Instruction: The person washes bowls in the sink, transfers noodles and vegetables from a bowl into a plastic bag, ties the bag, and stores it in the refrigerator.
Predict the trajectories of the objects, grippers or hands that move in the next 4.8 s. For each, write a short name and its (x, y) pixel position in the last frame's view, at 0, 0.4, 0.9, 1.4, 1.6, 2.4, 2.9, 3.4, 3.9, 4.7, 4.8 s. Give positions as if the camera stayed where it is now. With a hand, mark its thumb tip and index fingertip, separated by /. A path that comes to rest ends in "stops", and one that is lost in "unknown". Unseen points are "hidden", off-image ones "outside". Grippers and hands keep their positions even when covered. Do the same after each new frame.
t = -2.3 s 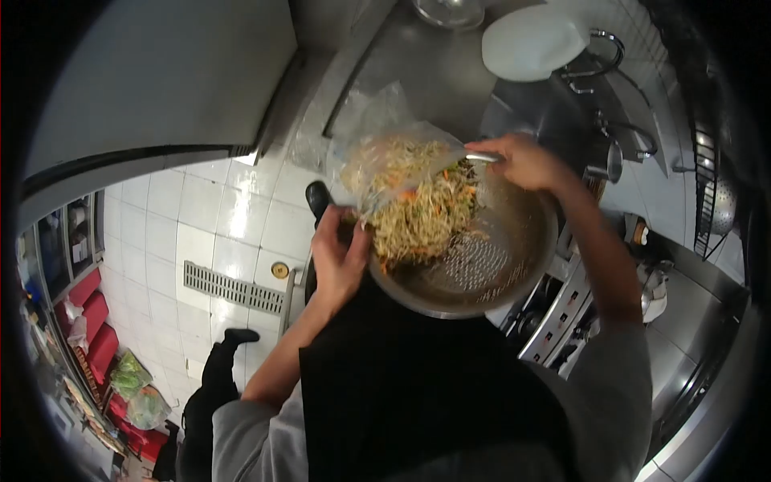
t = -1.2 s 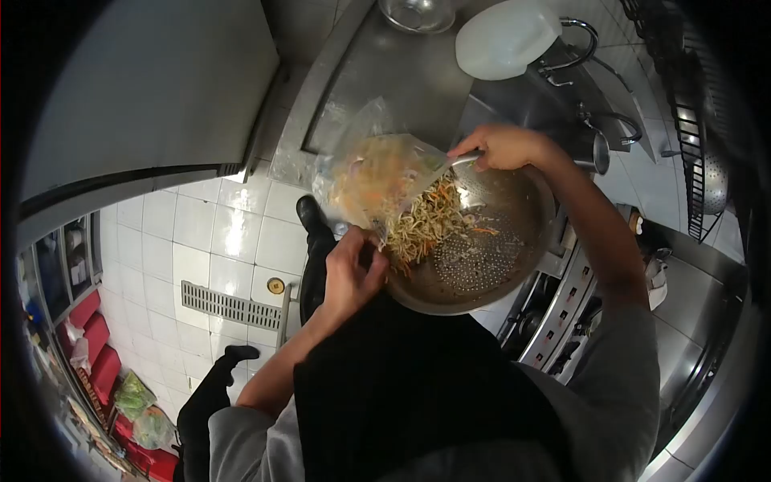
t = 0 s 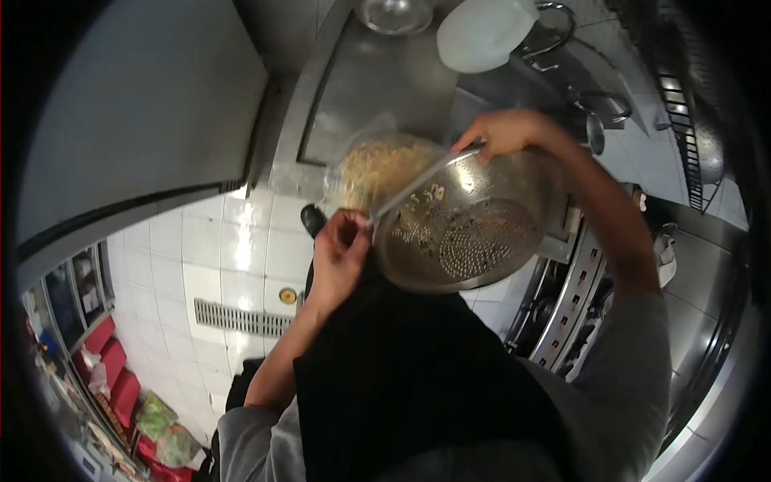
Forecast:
large perforated steel colander bowl: (464, 218) (448, 240) (516, 219) (652, 246) (655, 244) (598, 204) (470, 147) (478, 151) stops
clear plastic bag of noodles and vegetables: (376, 171) (389, 161) (381, 174) (382, 153) (372, 143) (363, 204) (471, 188) (460, 189) (447, 253) (464, 212) (472, 214)
small shallow steel bowl: hidden hidden hidden hidden hidden hidden hidden hidden (705, 75) hidden (728, 247)
left hand: (369, 222)/(368, 220) (365, 206)/(363, 191) (334, 179)/(337, 169) (339, 137)/(340, 106) (368, 125)/(299, 80) (345, 339)/(237, 188) (471, 199)/(441, 145) (435, 177)/(438, 157) (445, 225)/(450, 212) (445, 202)/(454, 203) (456, 204)/(465, 201)
right hand: (484, 156)/(455, 141) (485, 177)/(467, 148) (555, 257)/(555, 245) (642, 269)/(643, 267) (651, 253)/(664, 262) (601, 235)/(598, 230) (493, 158)/(486, 154) (483, 184)/(496, 150) (477, 221)/(472, 209) (732, 205)/(733, 196) (713, 281)/(714, 271)

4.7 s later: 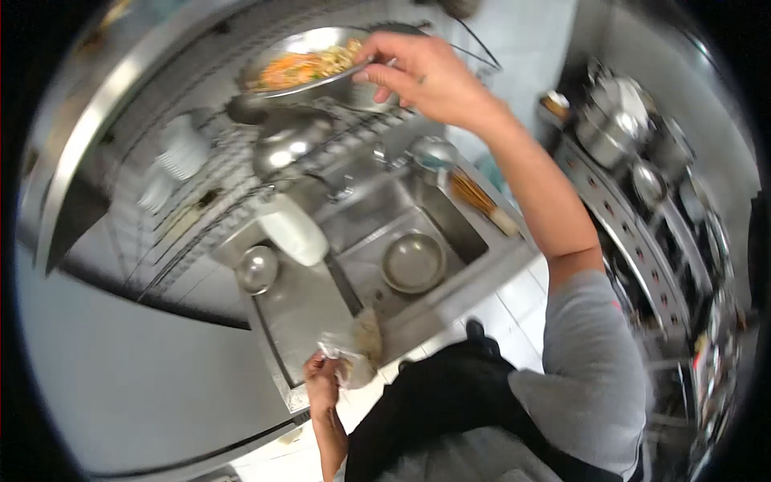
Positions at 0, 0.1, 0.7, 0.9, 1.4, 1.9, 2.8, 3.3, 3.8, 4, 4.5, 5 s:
clear plastic bag of noodles and vegetables: (357, 348) (362, 345) (391, 318) (400, 329) (413, 334) (377, 390) outside outside outside outside hidden hidden
small shallow steel bowl: (307, 65) (410, 92) (523, 172) (531, 153) (511, 182) (435, 238) (322, 407) hidden hidden hidden hidden hidden
left hand: (336, 356)/(341, 352) (340, 352)/(344, 345) (362, 331)/(353, 328) (381, 343)/(371, 341) (392, 355)/(386, 349) (342, 417)/(331, 410) outside outside outside outside unknown
right hand: (373, 75)/(369, 68) (494, 107)/(484, 100) (539, 180)/(529, 181) (543, 166)/(533, 164) (522, 189)/(512, 193) (459, 245)/(460, 244) outside outside outside outside unknown

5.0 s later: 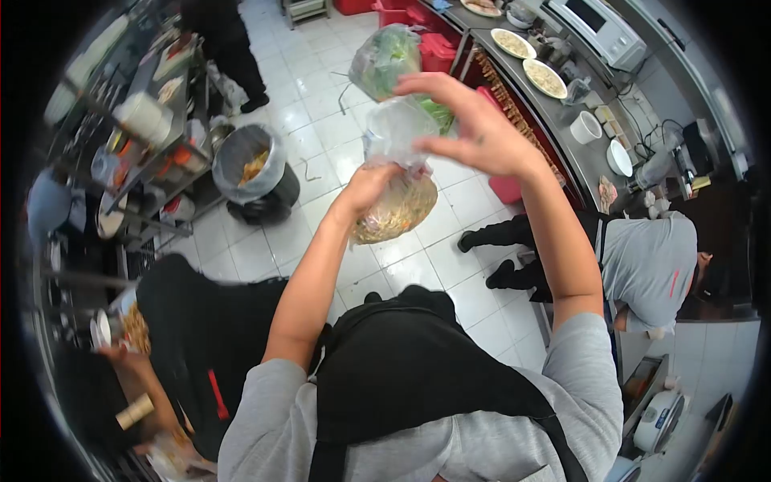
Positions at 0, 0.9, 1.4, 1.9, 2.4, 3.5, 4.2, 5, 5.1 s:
clear plastic bag of noodles and vegetables: (394, 195) (326, 26) outside outside outside outside outside outside outside
left hand: (401, 163)/(411, 161) (330, 7)/(330, 6) outside outside outside outside outside outside outside
right hand: (420, 143)/(403, 93) (357, 5)/(358, 12) outside outside outside outside outside outside outside

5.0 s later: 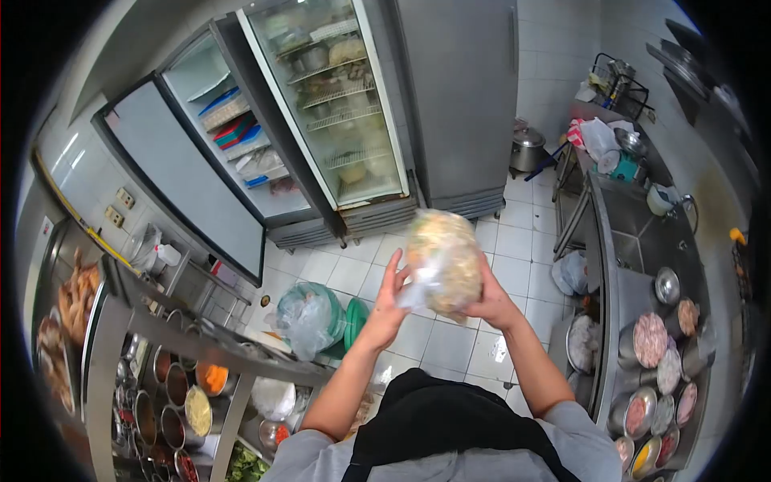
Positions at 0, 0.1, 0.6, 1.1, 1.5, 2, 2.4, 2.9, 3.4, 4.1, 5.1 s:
clear plastic bag of noodles and vegetables: (441, 263) (407, 235) (485, 205) (457, 172) (409, 98) (314, 11) (313, 23) (320, 20) (320, 20) hidden hidden
glass refrigerator door: (330, 106) (330, 106) (330, 106) (313, 86) (294, 89) (219, 128) (214, 136) (224, 119) (312, 97) (307, 124) (307, 124)
left hand: (418, 292)/(404, 257) (399, 257)/(390, 235) (414, 119)/(411, 107) (377, 59)/(372, 58) (368, 72)/(365, 66) (288, 111)/(251, 111) (277, 112)/(241, 109) (323, 99)/(295, 92) (374, 57)/(371, 40) (388, 118)/(379, 114) (453, 391)/(454, 397)
right hand: (463, 308)/(467, 244) (438, 275)/(441, 209) (492, 210)/(491, 205) (468, 167)/(462, 169) (429, 94)/(418, 94) (315, 1)/(314, 6) (307, 28)/(309, 18) (305, 29)/(304, 24) (396, 25)/(389, 20) (403, 33)/(394, 27) (387, 300)/(387, 300)

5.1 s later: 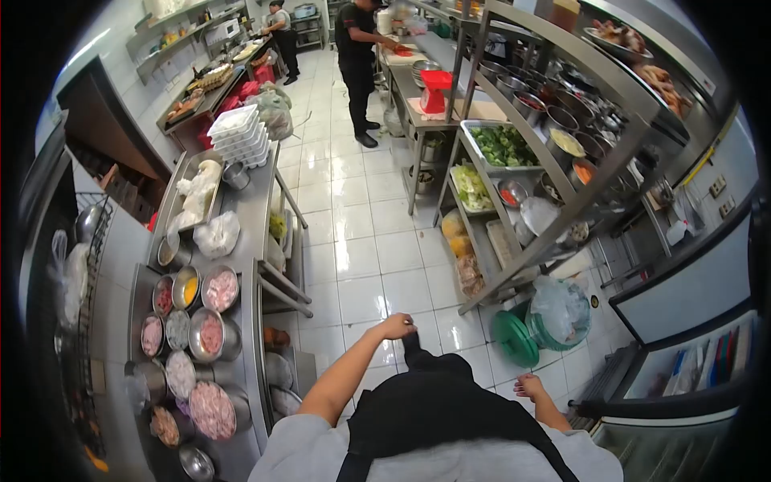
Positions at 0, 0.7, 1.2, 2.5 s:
left hand: (413, 327)/(408, 324) (320, 325)/(316, 330) (321, 153)/(321, 161) (286, 120)/(286, 124)
right hand: (515, 375)/(514, 377) (409, 194)/(410, 196) (435, 249)/(437, 250) (353, 120)/(350, 122)

